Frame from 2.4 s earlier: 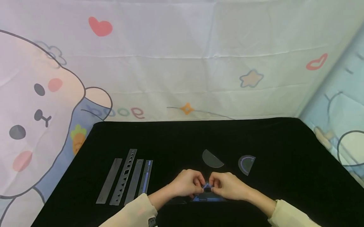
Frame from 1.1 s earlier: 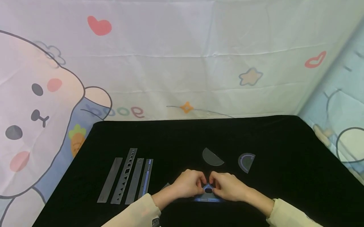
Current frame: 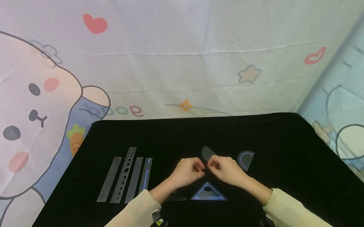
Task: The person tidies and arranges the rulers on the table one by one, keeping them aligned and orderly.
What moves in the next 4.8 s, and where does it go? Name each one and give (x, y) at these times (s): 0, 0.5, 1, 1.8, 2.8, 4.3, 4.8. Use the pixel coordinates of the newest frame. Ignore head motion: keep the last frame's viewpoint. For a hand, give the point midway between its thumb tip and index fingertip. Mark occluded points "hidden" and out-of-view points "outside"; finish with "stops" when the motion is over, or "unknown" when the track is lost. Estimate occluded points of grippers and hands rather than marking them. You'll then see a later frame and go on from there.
plain clear protractor: (209, 154) (209, 154) (209, 154) (209, 156) (210, 157) (210, 156) (214, 165)
left hand: (201, 168) (199, 158) (199, 153) (200, 151) (201, 150) (202, 153) (206, 158)
right hand: (206, 165) (208, 154) (211, 147) (210, 150) (211, 152) (212, 149) (213, 156)

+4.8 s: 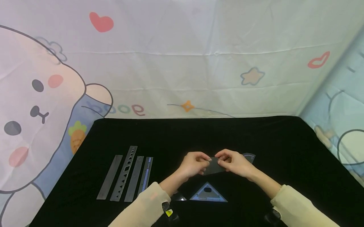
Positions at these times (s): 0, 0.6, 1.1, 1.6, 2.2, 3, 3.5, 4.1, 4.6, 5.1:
plain clear protractor: (214, 166) (219, 173) (230, 181) (240, 188) (243, 193) stops
left hand: (207, 159) (212, 165) (222, 172) (231, 178) (234, 182) (232, 182) (232, 174) (232, 154) (236, 151) (238, 152)
right hand: (213, 157) (219, 164) (230, 171) (239, 178) (242, 182) (240, 182) (242, 172) (248, 158) stops

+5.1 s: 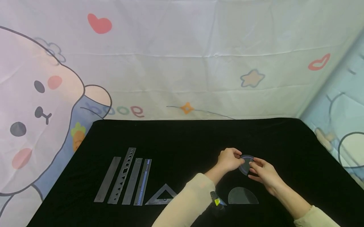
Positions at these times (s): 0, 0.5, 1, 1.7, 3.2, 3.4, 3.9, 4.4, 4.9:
blue-marked protractor: (246, 164) (245, 163) (243, 159) (243, 163) (249, 170) (250, 171) (256, 177) (264, 183) (272, 192)
left hand: (237, 155) (236, 153) (234, 152) (235, 155) (239, 164) (240, 165) (245, 169) (252, 174) (260, 180)
right hand: (247, 157) (247, 156) (245, 153) (248, 150) (249, 161) (249, 161) (250, 165) (258, 171) (265, 178)

